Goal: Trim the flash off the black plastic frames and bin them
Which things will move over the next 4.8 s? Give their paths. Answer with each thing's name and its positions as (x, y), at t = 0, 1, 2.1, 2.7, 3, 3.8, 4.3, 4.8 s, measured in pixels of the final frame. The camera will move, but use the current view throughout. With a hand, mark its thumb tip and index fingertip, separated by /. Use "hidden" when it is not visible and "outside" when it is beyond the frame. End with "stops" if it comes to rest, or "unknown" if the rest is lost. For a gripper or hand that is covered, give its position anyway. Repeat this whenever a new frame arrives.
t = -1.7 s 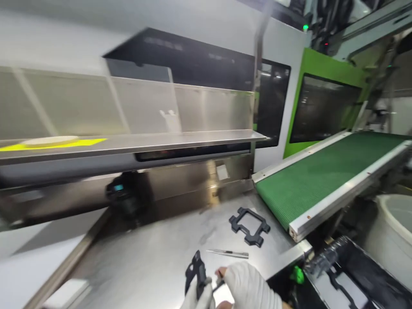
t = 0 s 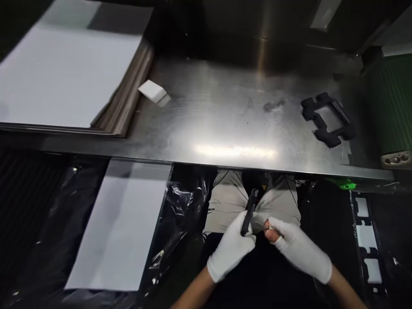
black plastic frame: (249, 212) (259, 216) (253, 214) (236, 210) (232, 213) (233, 222) stops
slim metal trimming knife: (270, 227) (262, 237) (274, 206) (276, 230) (262, 233) (259, 238) (257, 237) (257, 235)
left hand: (254, 240)/(257, 224) (262, 242)/(263, 232) (245, 216)/(244, 219) (247, 199)/(250, 216) (253, 230)/(244, 225) (254, 234)/(246, 231) (250, 235)/(243, 231) (251, 234)/(243, 235)
right hand: (266, 230)/(272, 244) (262, 236)/(254, 233) (266, 206)/(262, 204) (269, 227)/(261, 217) (261, 232)/(265, 245) (257, 237)/(261, 246) stops

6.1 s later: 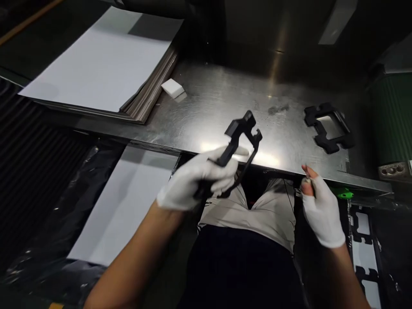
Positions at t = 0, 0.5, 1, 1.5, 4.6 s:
black plastic frame: (233, 156) (251, 138) (254, 142) (237, 142) (163, 173)
black plastic frame: (329, 128) (329, 128) (329, 128) (329, 128) (222, 208)
slim metal trimming knife: (308, 180) (255, 161) (269, 152) (279, 138) (281, 141)
left hand: (231, 178)/(248, 161) (257, 150)/(265, 144) (263, 151)/(273, 145) (223, 144)/(241, 129) (234, 227)/(233, 218)
right hand: (302, 182)/(298, 168) (259, 163)/(258, 154) (271, 153)/(271, 145) (280, 138)/(277, 131) (285, 141)/(283, 143)

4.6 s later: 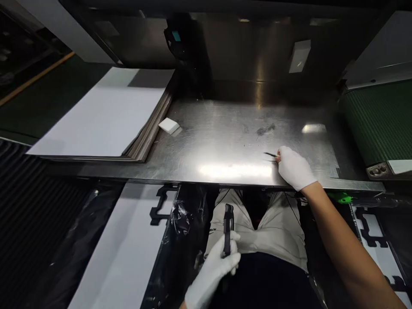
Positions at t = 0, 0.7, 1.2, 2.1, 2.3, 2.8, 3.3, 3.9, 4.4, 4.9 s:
black plastic frame: (229, 232) (250, 237) (250, 235) (249, 235) (249, 238) (240, 240) (239, 241) (237, 240) (237, 236) hidden
slim metal trimming knife: (274, 156) (263, 209) (254, 253) (258, 250) (271, 254) (262, 263) (262, 262) (265, 258) (274, 249) (286, 240)
left hand: (243, 251)/(240, 241) (255, 263)/(254, 259) (257, 255)/(255, 257) (257, 256)/(254, 253) (259, 261)/(255, 256) (257, 259)/(252, 256) (256, 259)/(249, 260) (254, 252)/(246, 256) (242, 231)/(250, 253) unknown

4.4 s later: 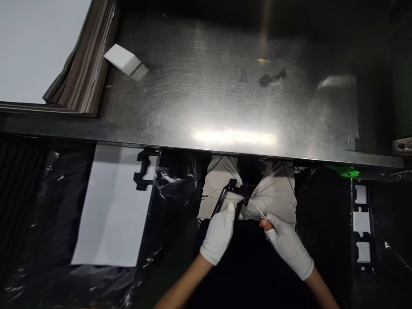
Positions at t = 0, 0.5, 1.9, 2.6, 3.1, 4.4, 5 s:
black plastic frame: (228, 204) hidden (273, 112) (276, 112) (275, 111) (249, 149) (250, 154)
slim metal trimming knife: (265, 218) (280, 213) (268, 138) (271, 137) (286, 128) (304, 122) (304, 122)
right hand: (262, 219)/(265, 233) (279, 209)/(278, 220) (268, 138)/(265, 143) (269, 137)/(267, 142) (288, 132)/(281, 137) (285, 131)/(257, 142) (285, 140)/(258, 144)

